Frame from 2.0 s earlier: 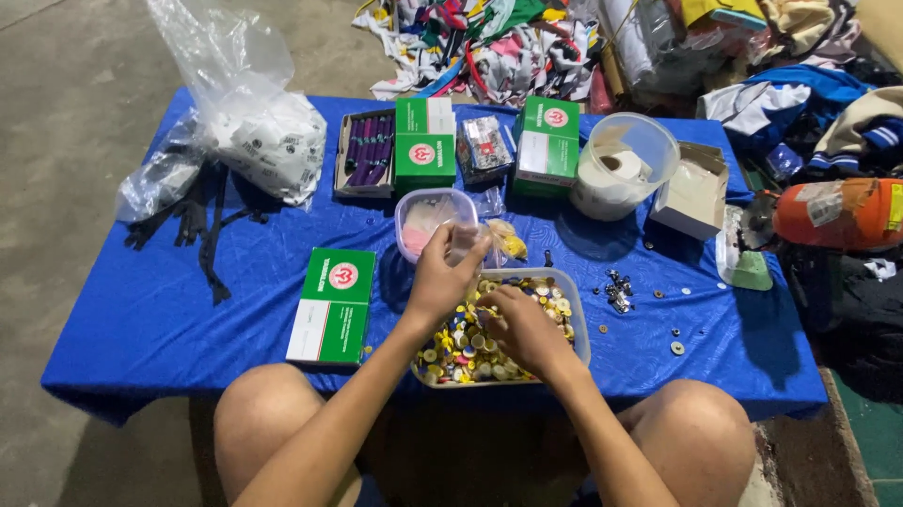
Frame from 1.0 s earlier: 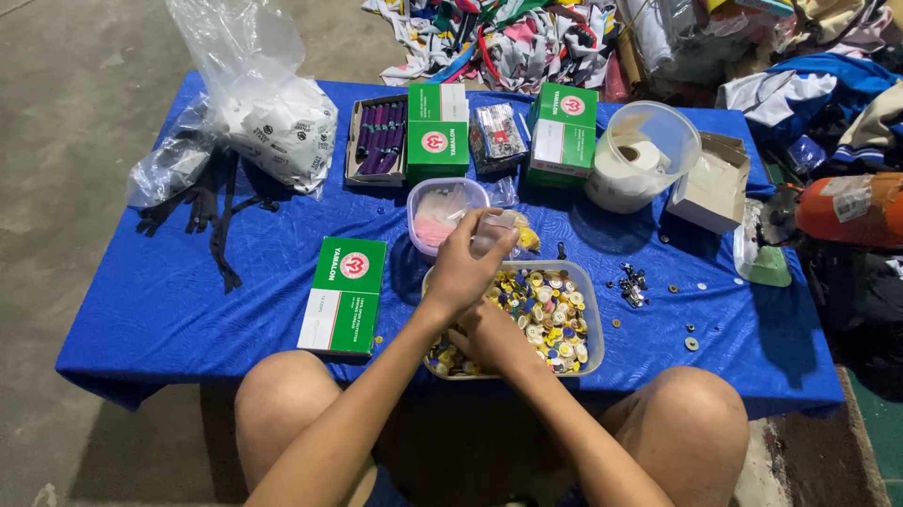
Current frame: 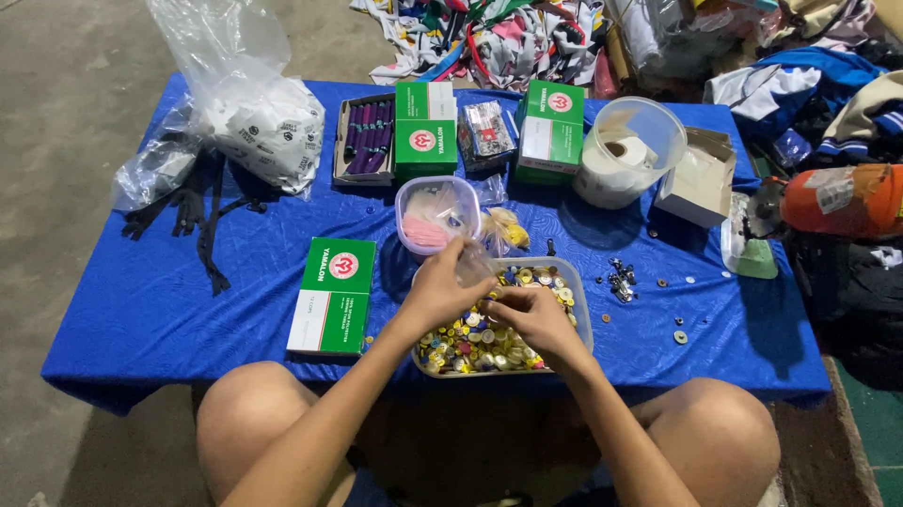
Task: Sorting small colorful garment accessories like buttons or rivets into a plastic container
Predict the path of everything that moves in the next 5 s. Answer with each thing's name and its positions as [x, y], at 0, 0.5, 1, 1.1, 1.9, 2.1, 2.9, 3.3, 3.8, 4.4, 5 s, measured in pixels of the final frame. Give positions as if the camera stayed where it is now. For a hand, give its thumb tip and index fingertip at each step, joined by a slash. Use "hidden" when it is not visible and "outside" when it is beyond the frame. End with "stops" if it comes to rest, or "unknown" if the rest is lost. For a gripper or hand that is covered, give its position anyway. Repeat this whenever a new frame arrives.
small clear plastic bag: [474, 263] [479, 266] [473, 269] [474, 271] [478, 273] [470, 262] [477, 272] [481, 274] [474, 275] [482, 280] [479, 294]
handful of yellow and white buttons: hidden [512, 282] [501, 288] [500, 288] [501, 288] [506, 290] [516, 295] [517, 292] [512, 292] [510, 306] [515, 294]
left hand: [498, 288]/[481, 254] [499, 289]/[492, 255] [494, 293]/[495, 261] [494, 292]/[493, 262] [496, 286]/[497, 264] [488, 272]/[494, 256] [497, 285]/[501, 269] [500, 285]/[501, 266] [489, 283]/[498, 267] [504, 290]/[508, 281] [489, 308]/[482, 284]
right hand: [483, 306]/[481, 310] [507, 295]/[497, 288] [506, 289]/[493, 283] [503, 289]/[492, 283] [502, 285]/[496, 278] [510, 281]/[501, 273] [516, 276]/[510, 267] [517, 275]/[510, 265] [512, 275]/[506, 264] [502, 279]/[493, 268] [523, 302]/[505, 270]

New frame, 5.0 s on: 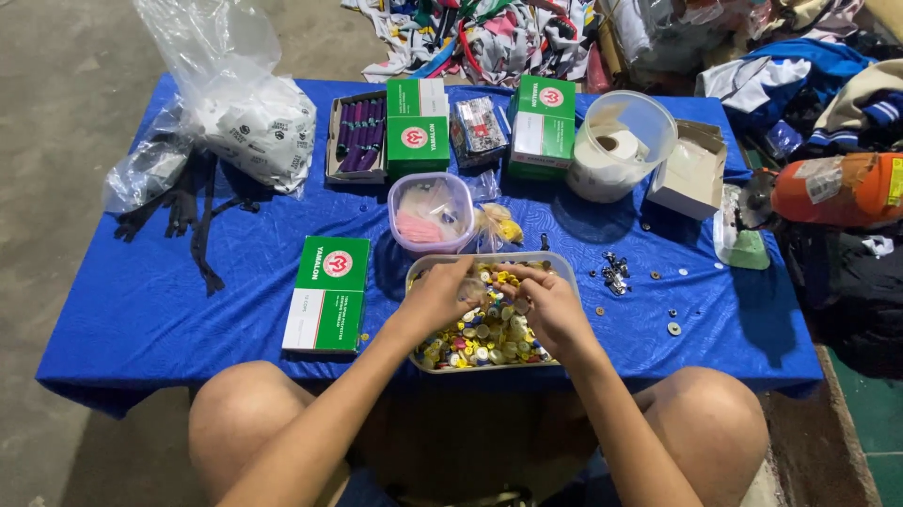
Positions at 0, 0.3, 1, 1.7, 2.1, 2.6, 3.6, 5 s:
small clear plastic bag: [473, 289] [480, 291] [481, 285] [482, 268] [493, 284] [490, 276] [481, 266] [478, 280]
left hand: [482, 302]/[475, 279] [484, 310]/[484, 280] [479, 300]/[478, 266] [498, 280]/[490, 263] [514, 289]/[522, 269] [503, 285]/[508, 271] [500, 269]/[501, 257] [489, 295]/[483, 282]
right hand: [516, 295]/[497, 264] [507, 299]/[486, 275] [494, 281]/[475, 260] [521, 261]/[508, 239] [536, 261]/[504, 252] [528, 258]/[499, 249] [511, 270]/[494, 245] [523, 267]/[505, 251]

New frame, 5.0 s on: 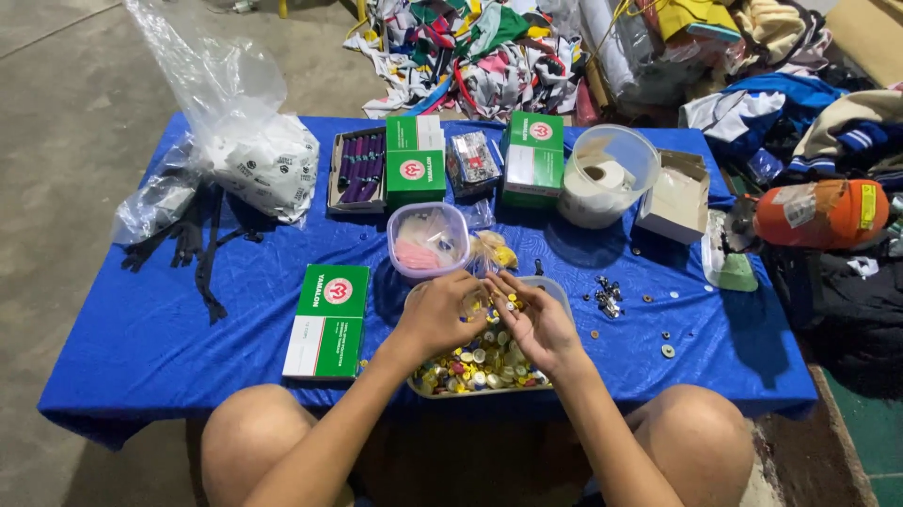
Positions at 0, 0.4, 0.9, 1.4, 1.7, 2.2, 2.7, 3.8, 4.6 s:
small clear plastic bag: [474, 301] [484, 301] [479, 293] [470, 310] [486, 314] [481, 306] [489, 290] [487, 289] [444, 268]
left hand: [485, 316]/[478, 303] [500, 311]/[498, 298] [493, 294]/[496, 282] [498, 326]/[471, 295] [497, 331]/[485, 312] [503, 314]/[482, 299] [509, 309]/[494, 284] [499, 310]/[491, 276] [446, 239]/[462, 246]
right hand: [518, 288]/[500, 273] [507, 278]/[489, 261] [509, 280]/[495, 265] [516, 319]/[503, 304] [514, 319]/[498, 306] [519, 309]/[505, 284] [528, 300]/[510, 266] [509, 289]/[500, 261] [492, 311]/[480, 295]

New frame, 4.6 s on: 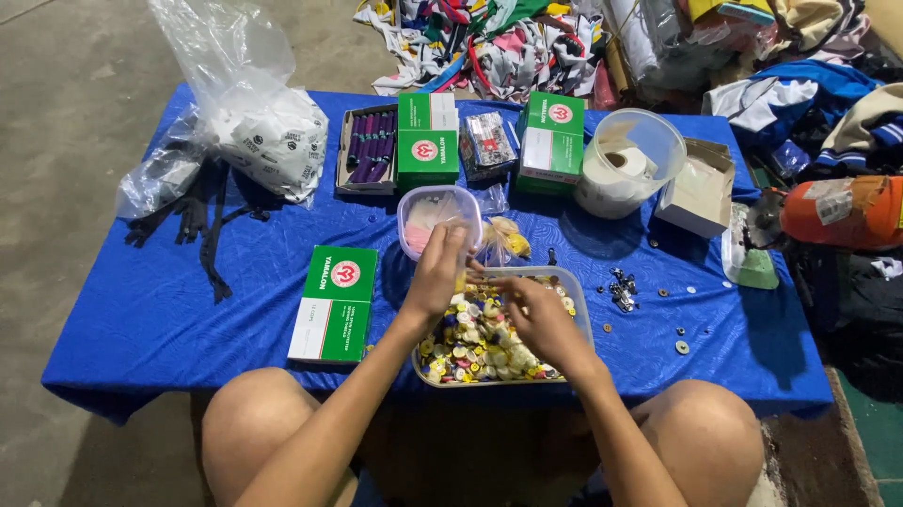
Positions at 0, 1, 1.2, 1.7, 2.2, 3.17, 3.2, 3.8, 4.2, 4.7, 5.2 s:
small clear plastic bag: [457, 259] [466, 294] [468, 287] [467, 285] [460, 297] [471, 281] [470, 281] [477, 289] [476, 288] [487, 291] [495, 288]
small yellow button: hidden hidden hidden hidden hidden [502, 286] [501, 286] [511, 291] [501, 289] [520, 281] [516, 284]
left hand: [460, 229]/[476, 237] [477, 298]/[475, 295] [486, 285]/[487, 283] [470, 289]/[468, 289] [462, 306]/[459, 305] [495, 286]/[495, 272] [494, 285]/[495, 270] [503, 294]/[508, 281] [500, 298]/[503, 284] [507, 294]/[506, 288] [517, 310]/[514, 278]
right hand: [505, 305]/[492, 288] [508, 322]/[496, 315] [507, 315]/[492, 302] [477, 328]/[477, 316] [472, 323]/[470, 315] [502, 289]/[502, 285] [501, 288]/[501, 284] [509, 291]/[506, 288] [502, 291]/[502, 286] [521, 280]/[522, 271] [513, 288]/[513, 274]

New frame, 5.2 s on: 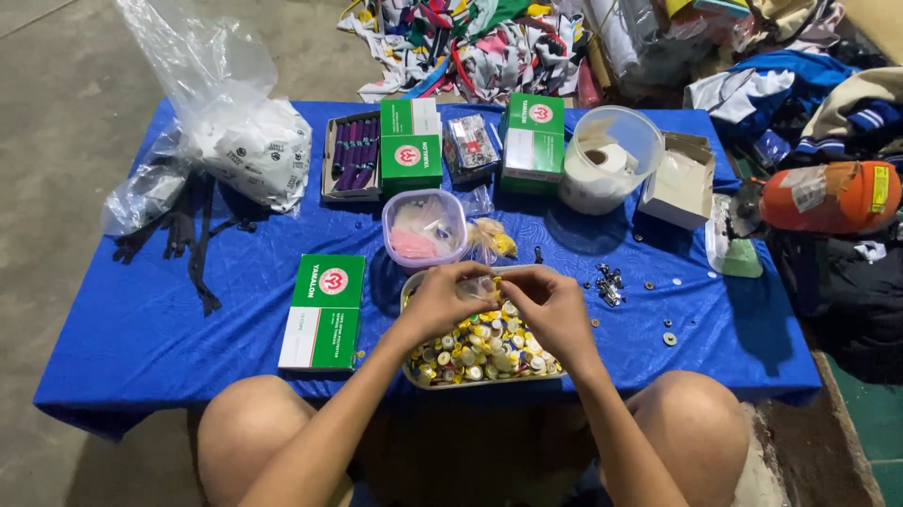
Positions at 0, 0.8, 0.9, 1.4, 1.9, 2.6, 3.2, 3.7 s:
small clear plastic bag: [478, 287] [483, 280] [482, 279] [480, 303] [482, 296] [448, 279] [456, 304] [449, 282]
left hand: [501, 308]/[497, 276] [507, 301]/[501, 263] [508, 300]/[506, 263] [498, 327]/[494, 307] [445, 314]/[464, 301] [465, 286]/[450, 276] [453, 330]/[453, 311] [470, 289]/[466, 290]
right hand: [495, 286]/[494, 273] [503, 286]/[486, 265] [495, 278]/[485, 265] [484, 286]/[481, 276] [491, 279]/[493, 273] [463, 323]/[461, 313] [459, 327]/[457, 317] [475, 295]/[466, 291]

